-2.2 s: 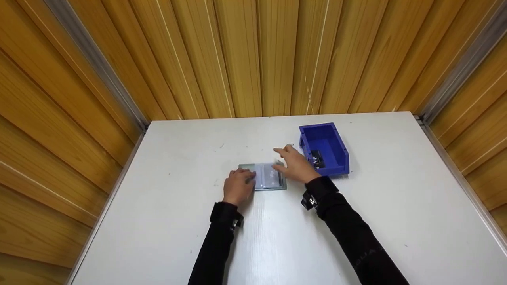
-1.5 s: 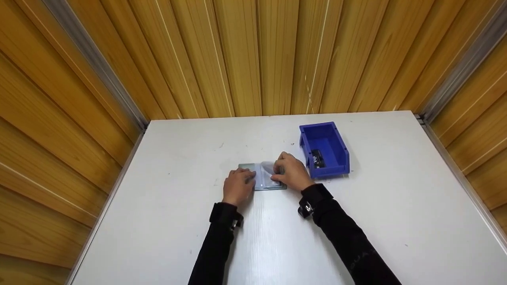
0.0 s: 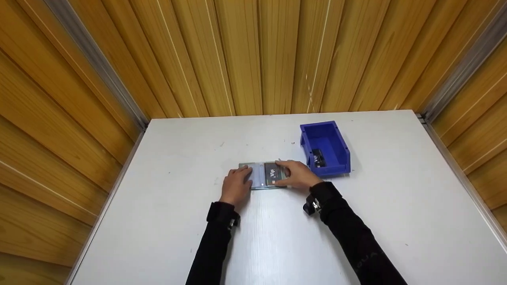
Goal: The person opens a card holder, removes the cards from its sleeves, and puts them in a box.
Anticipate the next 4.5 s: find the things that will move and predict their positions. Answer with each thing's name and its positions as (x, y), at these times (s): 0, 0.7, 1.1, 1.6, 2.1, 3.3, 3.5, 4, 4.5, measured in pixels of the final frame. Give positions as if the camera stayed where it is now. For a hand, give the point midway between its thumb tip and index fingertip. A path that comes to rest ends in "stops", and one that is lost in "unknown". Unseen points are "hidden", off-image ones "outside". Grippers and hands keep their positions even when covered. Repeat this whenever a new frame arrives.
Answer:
black VIP card: (273, 174) (273, 174) (273, 174) (273, 174) (273, 174) (272, 174) (272, 174) (263, 174) (255, 172)
left hand: (255, 177) (264, 177) (268, 175) (268, 175) (266, 175) (269, 176) (270, 175) (260, 176) (252, 173)

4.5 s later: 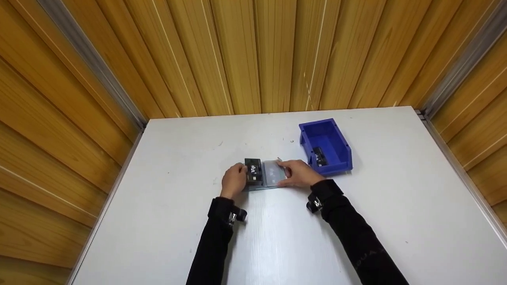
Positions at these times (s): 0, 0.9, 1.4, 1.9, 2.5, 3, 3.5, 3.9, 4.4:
black VIP card: (253, 171) (256, 162) (259, 164) (273, 151) (327, 138) (318, 146) (317, 150) hidden hidden
right hand: (281, 176) (273, 157) (268, 163) (283, 150) (338, 137) (327, 146) (325, 148) (326, 147) (326, 136)

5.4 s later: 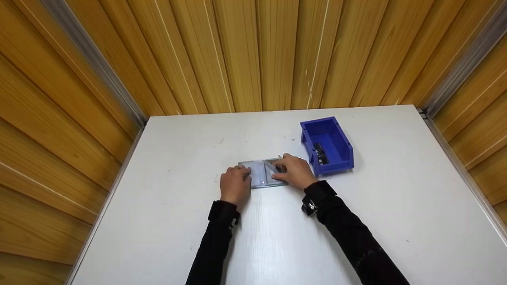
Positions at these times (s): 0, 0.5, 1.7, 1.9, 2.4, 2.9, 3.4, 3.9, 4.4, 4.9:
black VIP card: hidden hidden (273, 171) (273, 171) (273, 171) (273, 171) (273, 171) (273, 171) (272, 171) (255, 171)
left hand: (255, 175) (253, 173) (253, 176) (253, 175) (257, 173) (267, 174) (269, 171) (266, 173) (270, 175) (253, 174)

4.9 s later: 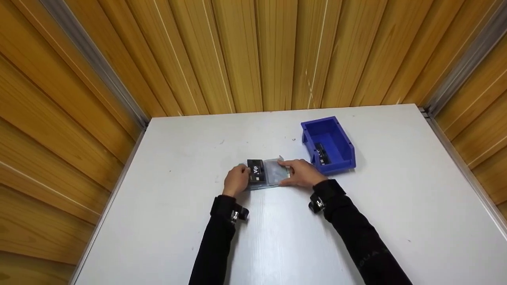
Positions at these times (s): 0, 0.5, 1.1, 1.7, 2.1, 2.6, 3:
black VIP card: (256, 171) (254, 165) (256, 158) (260, 159) (262, 161) (271, 154) (302, 135)
left hand: (254, 174) (252, 169) (253, 163) (258, 163) (260, 166) (258, 166) (257, 173)
right hand: (282, 176) (282, 175) (282, 174) (271, 156) (268, 160) (279, 153) (311, 135)

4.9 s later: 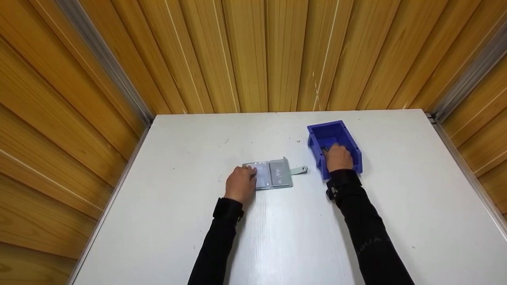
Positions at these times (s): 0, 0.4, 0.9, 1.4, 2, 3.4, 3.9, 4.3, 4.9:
left hand: (260, 176) (260, 177) (260, 177) (259, 177) (260, 177) (259, 176) (264, 176) (273, 172) (277, 174)
right hand: (334, 154) (331, 142) (292, 157) (284, 173) (288, 179) (283, 174) (287, 175) stops

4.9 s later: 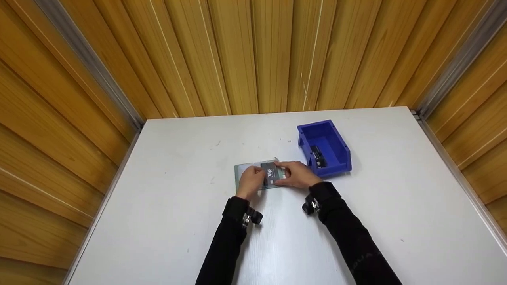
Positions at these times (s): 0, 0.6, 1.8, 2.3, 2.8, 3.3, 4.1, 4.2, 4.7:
black VIP card: (269, 173) (270, 174) (268, 174) (268, 174) (267, 174) (255, 173) (254, 160) (254, 161) (258, 163)
left hand: (268, 174) (265, 175) (266, 179) (267, 178) (265, 178) (252, 176) (250, 166) (250, 167) (255, 169)
right hand: (279, 175) (279, 176) (279, 177) (278, 177) (277, 177) (277, 177) (276, 177) (277, 175) (267, 158)

